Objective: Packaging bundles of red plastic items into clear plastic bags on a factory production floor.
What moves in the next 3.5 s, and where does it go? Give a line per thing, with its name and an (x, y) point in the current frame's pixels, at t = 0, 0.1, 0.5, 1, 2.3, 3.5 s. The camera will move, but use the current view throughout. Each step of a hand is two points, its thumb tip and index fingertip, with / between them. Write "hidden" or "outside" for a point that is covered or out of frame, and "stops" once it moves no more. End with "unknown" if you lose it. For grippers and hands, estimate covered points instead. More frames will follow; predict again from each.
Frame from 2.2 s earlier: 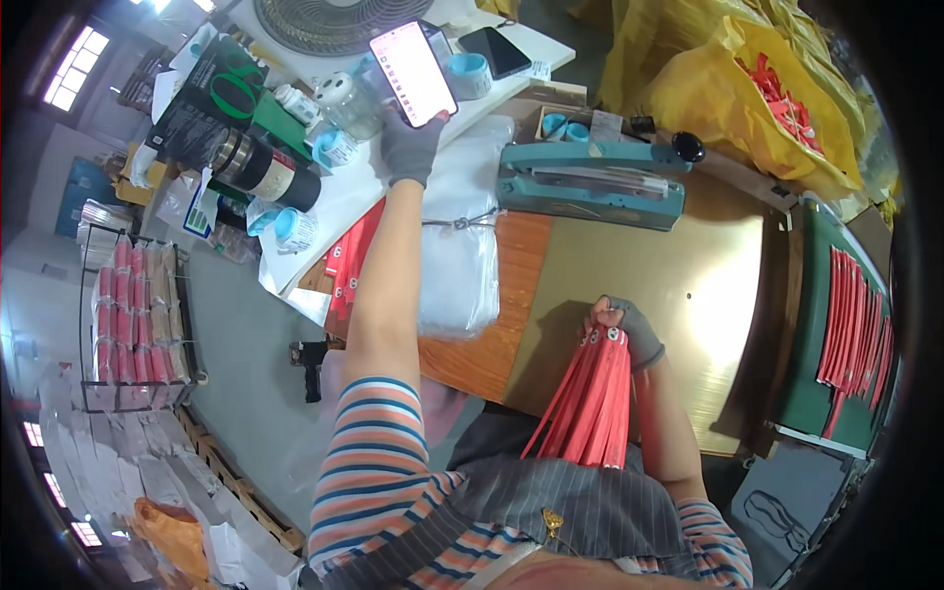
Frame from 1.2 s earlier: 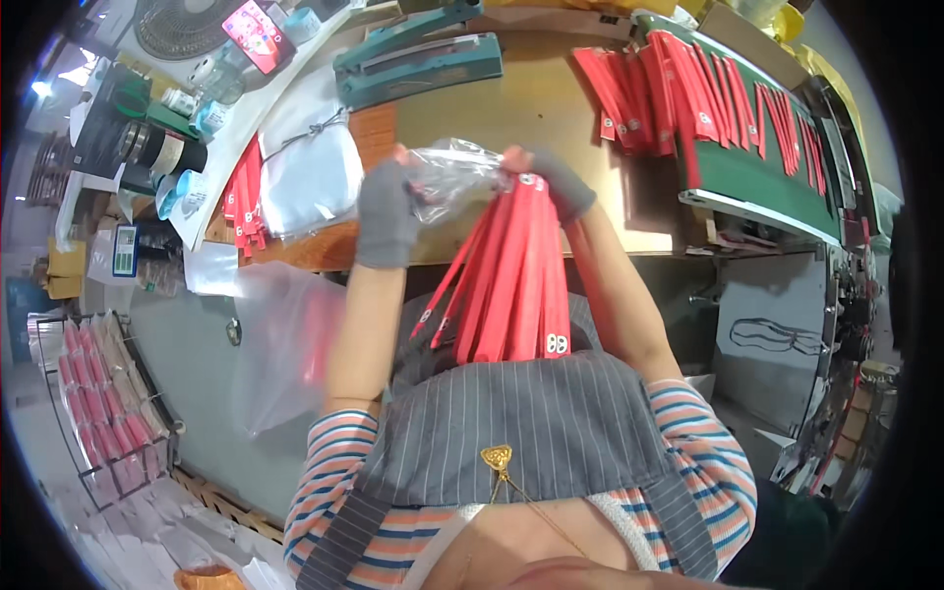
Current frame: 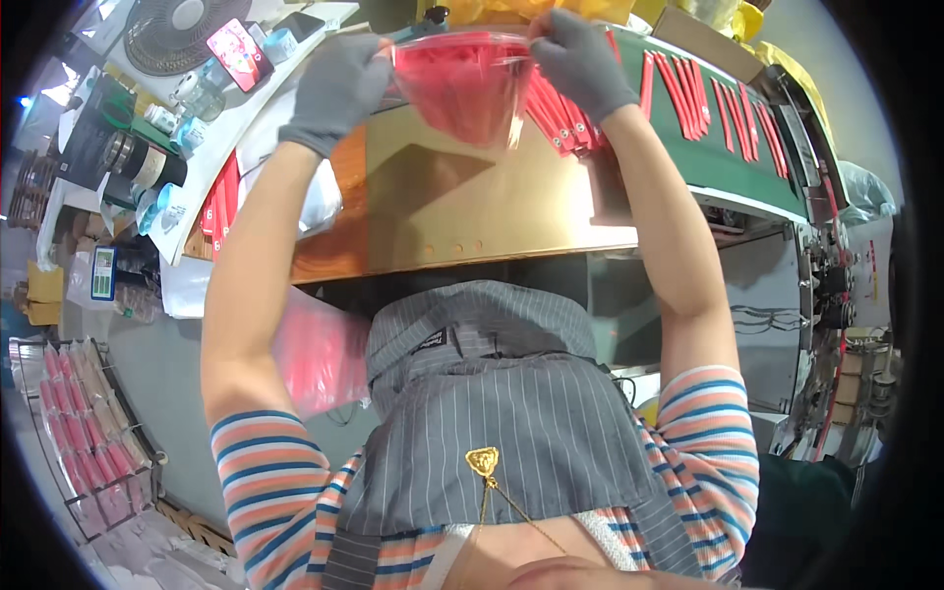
bundle of red wrapped chopsticks: (463, 81) (467, 103) (438, 81) (428, 138) (381, 163) (390, 149)
small clear plastic bag: (463, 84) (467, 103) (438, 81) (427, 133) (380, 161) (389, 149)
bundle of red wrapped chopsticks: (561, 115) (561, 115) (561, 115) (561, 115) (540, 89) (554, 94)
left hand: (390, 65)/(392, 76) (407, 63)/(409, 66) (428, 59)/(438, 56) (426, 126)/(424, 122) (388, 140)/(362, 129) (504, 112)/(473, 105)
right hand: (533, 50)/(530, 49) (536, 54)/(534, 57) (507, 65)/(515, 29) (448, 10)/(464, 12) (544, 79)/(588, 81) (566, 82)/(592, 91)

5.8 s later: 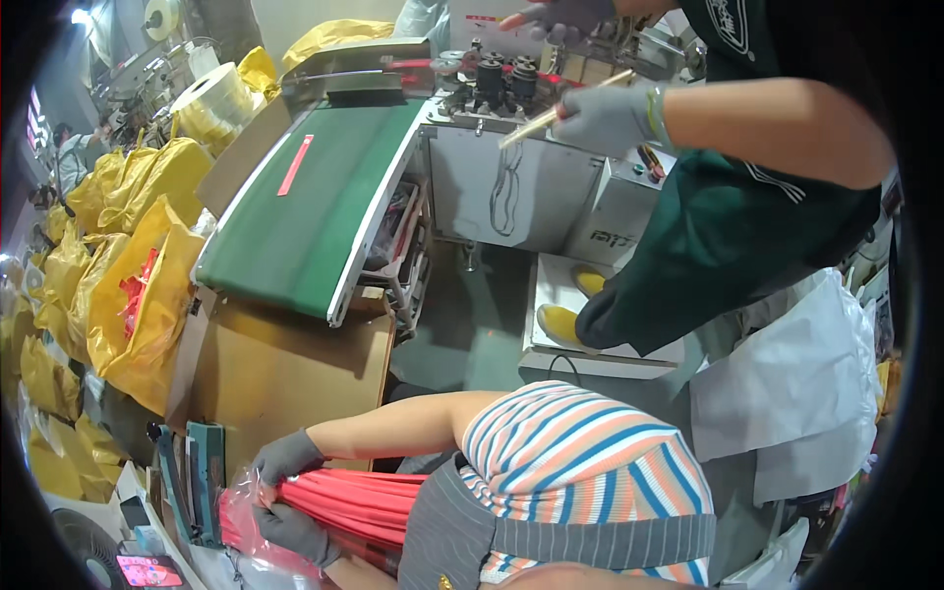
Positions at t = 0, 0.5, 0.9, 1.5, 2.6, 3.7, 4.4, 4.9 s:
bundle of red wrapped chopsticks: (240, 524) (240, 524) (240, 524) (240, 524) (240, 524) (240, 524) (281, 545) (294, 555)
small clear plastic bag: (240, 524) (240, 524) (240, 524) (240, 524) (240, 524) (240, 524) (281, 546) (294, 555)
bundle of red wrapped chopsticks: (351, 501) (363, 468) (348, 474) (244, 399) (301, 456) (261, 484) (287, 508) (293, 528)
small clear plastic bag: (260, 525) (248, 440) (345, 473) (244, 399) (298, 455) (261, 484) (287, 508) (293, 528)
teal heat sealer lever: (170, 484) (170, 484) (170, 484) (170, 484) (170, 484) (185, 472) (174, 485) (174, 485)
left hand: (257, 502)/(257, 496) (277, 443)/(285, 446) (372, 499)/(373, 508) (196, 428)/(198, 423) (269, 449)/(245, 432) (226, 490)/(228, 482) (235, 526)/(232, 523) (283, 537)/(289, 537)
right hand: (272, 501)/(259, 505) (278, 446)/(267, 456) (373, 465)/(362, 457) (233, 344)/(224, 341) (219, 415)/(221, 402) (178, 422)/(181, 419) (270, 508)/(262, 494) (288, 519)/(289, 513)

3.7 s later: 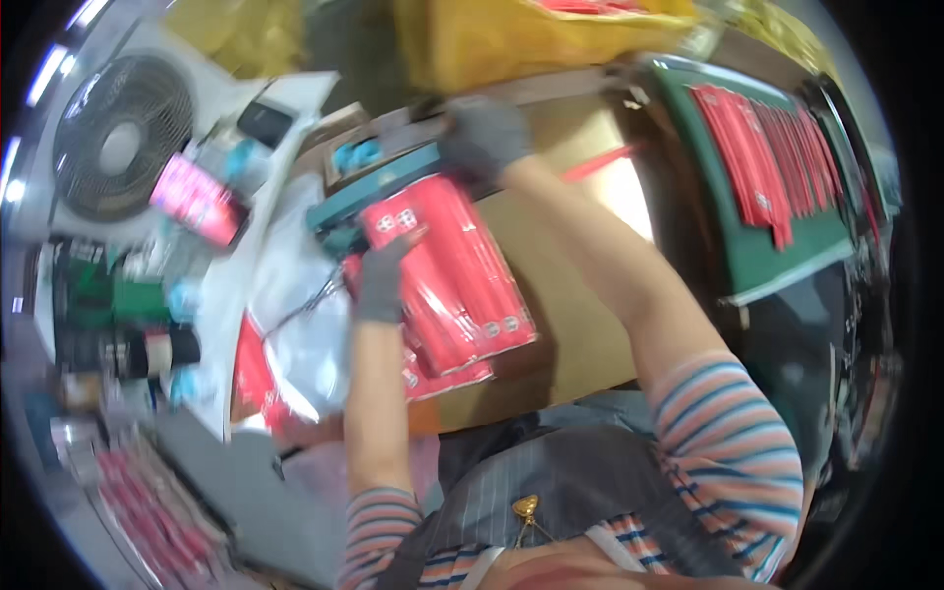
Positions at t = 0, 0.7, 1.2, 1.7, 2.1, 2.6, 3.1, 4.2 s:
bundle of red wrapped chopsticks: (420, 369) (433, 390) (442, 420) outside (389, 533) hidden hidden hidden
small clear plastic bag: (420, 369) (433, 390) (442, 420) outside (389, 533) hidden hidden hidden
bundle of red wrapped chopsticks: (447, 273) (451, 329) (429, 348) (295, 540) (397, 502) hidden hidden hidden
small clear plastic bag: (447, 273) (451, 329) (429, 348) (295, 540) (397, 502) hidden hidden hidden
bundle of red wrapped chopsticks: hidden (615, 182) (615, 182) (615, 182) (615, 182) (615, 182) (593, 196) (574, 226)
large translucent plastic bag: (325, 472) (325, 472) (325, 472) (387, 491) (401, 483) (354, 505) stops
teal heat sealer lever: (386, 177) (365, 180) stops
left hand: (405, 238)/(410, 227) (370, 280)/(362, 264) (412, 349)/(403, 339) (324, 553)/(323, 561) (351, 571)/(358, 560) (332, 575)/(350, 574) (367, 450)/(354, 429) (525, 264)/(495, 247)
right hand: (445, 129)/(448, 128) (468, 345)/(460, 305) (450, 352)/(442, 329) (286, 536)/(268, 516) (397, 476)/(376, 472) (389, 516)/(346, 506) (576, 181)/(612, 139) (632, 300)/(651, 273)

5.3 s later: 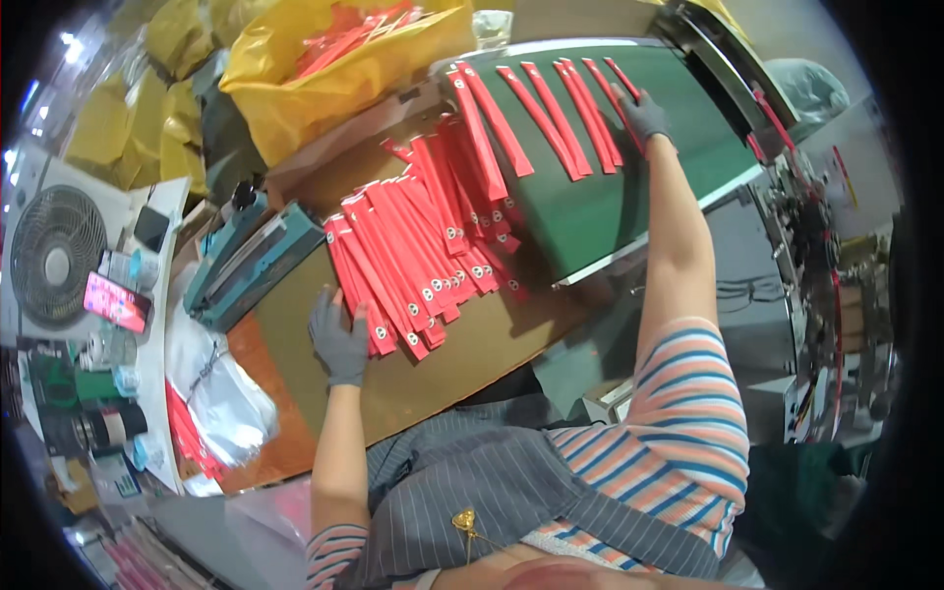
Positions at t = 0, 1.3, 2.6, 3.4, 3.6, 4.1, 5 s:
bundle of red wrapped chopsticks: (409, 258) (365, 356) (357, 499) (390, 493) (419, 434) (381, 456) (262, 578)
small clear plastic bag: hidden hidden hidden (248, 483) (267, 437) (357, 459) (262, 588)
left hand: (361, 305)/(338, 293) (353, 297)/(362, 296) (303, 405)/(309, 392) (242, 360)/(260, 358) (362, 382)/(354, 379) (392, 417)/(380, 421) (226, 359)/(245, 335)
right hand: (599, 91)/(627, 97) (355, 287)/(362, 292) (328, 382)/(328, 389) (357, 358)/(321, 331) (370, 301)/(351, 284) (434, 346)/(435, 339) (298, 313)/(296, 253)

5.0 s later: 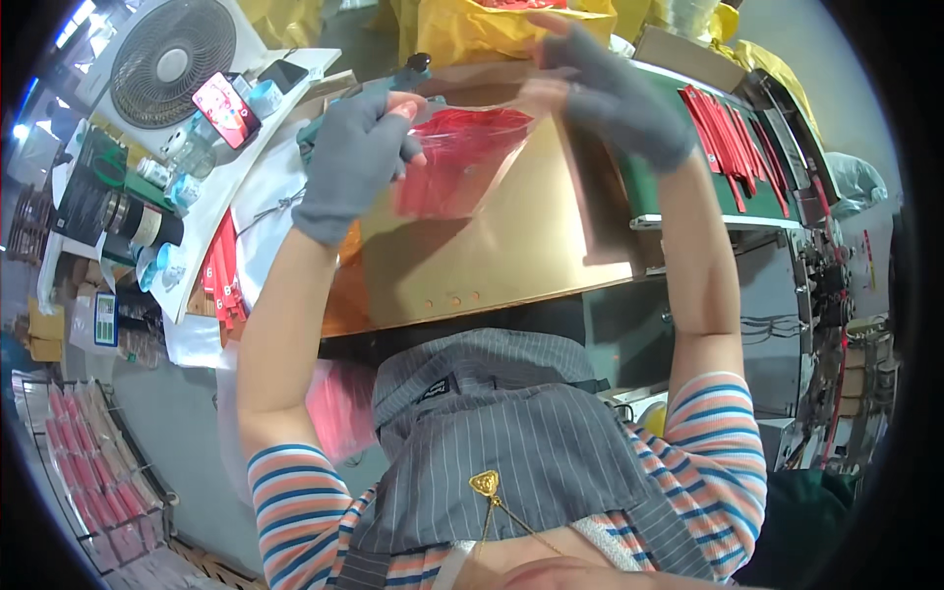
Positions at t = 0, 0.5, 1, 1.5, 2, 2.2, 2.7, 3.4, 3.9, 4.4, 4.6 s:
bundle of red wrapped chopsticks: (454, 159) (425, 196) (385, 186) (375, 187) (372, 206) stops
small clear plastic bag: (454, 159) (422, 186) (385, 186) (375, 187) (372, 206) stops
bundle of red wrapped chopsticks: (726, 140) (726, 140) (726, 140) (726, 140) (726, 140) (726, 140) (726, 140) (726, 140) (530, 149) (512, 159) (515, 147)
teal heat sealer lever: (376, 88) (376, 88) (358, 111) (363, 99) stops
left hand: (410, 109)/(423, 112) (420, 176)/(418, 165) (358, 159)/(368, 159) (352, 159)/(353, 162) (453, 174)/(420, 160) (471, 173)/(433, 153) (474, 158)/(449, 139) (475, 172)/(454, 157) (477, 182)/(462, 163) (496, 159)/(467, 134) (496, 161)/(470, 138)
right hand: (508, 92)/(515, 66) (435, 66)/(452, 70) (407, 95)/(410, 92) (407, 108)/(433, 86) (471, 289)/(479, 247) (483, 287)/(493, 246) (472, 285)/(482, 246) (472, 290)/(481, 250) (523, 141)/(571, 118) (554, 121)/(566, 108) (553, 210)/(566, 195)

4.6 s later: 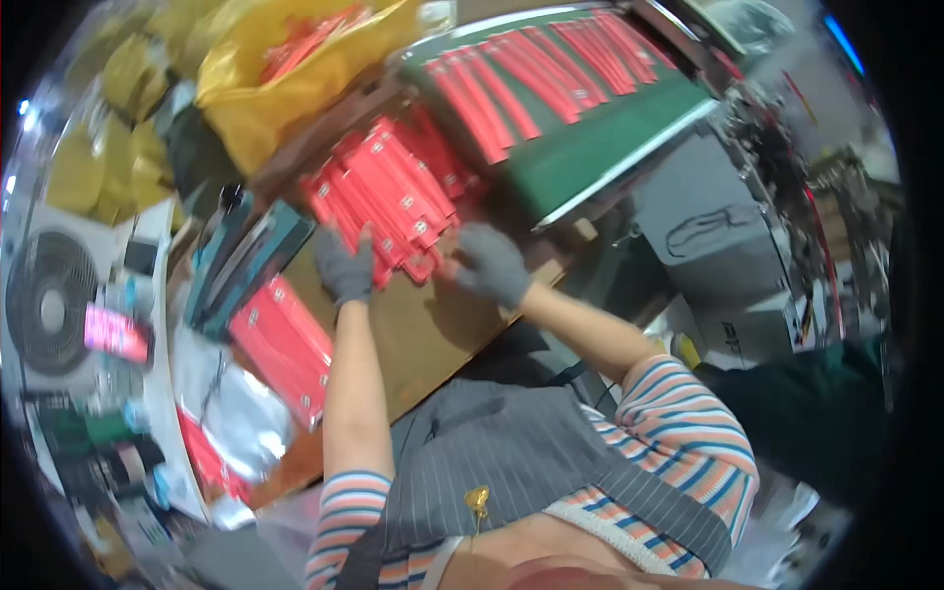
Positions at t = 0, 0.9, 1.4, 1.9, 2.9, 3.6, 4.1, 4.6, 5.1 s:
bundle of red wrapped chopsticks: (386, 199) (388, 195) (391, 194) (386, 201) (310, 241) (348, 341) (401, 461) (415, 453) (439, 439)
small clear plastic bag: hidden hidden hidden hidden hidden hidden hidden (249, 429) (303, 381)
left hand: (376, 226)/(339, 214) (365, 241)/(330, 227) (365, 239)/(330, 226) (354, 240)/(335, 218) (355, 279)/(302, 228) (396, 349)/(344, 283) (367, 419)/(375, 371) (224, 432)/(231, 429) (260, 369)/(272, 360)
right hand: (453, 258)/(459, 233) (621, 63)/(654, 61) (535, 90)/(524, 68) (391, 140)/(417, 92) (347, 261)/(321, 218) (373, 382)/(321, 280) (332, 394)/(324, 394) (346, 376)/(326, 370) (373, 351)/(334, 334)

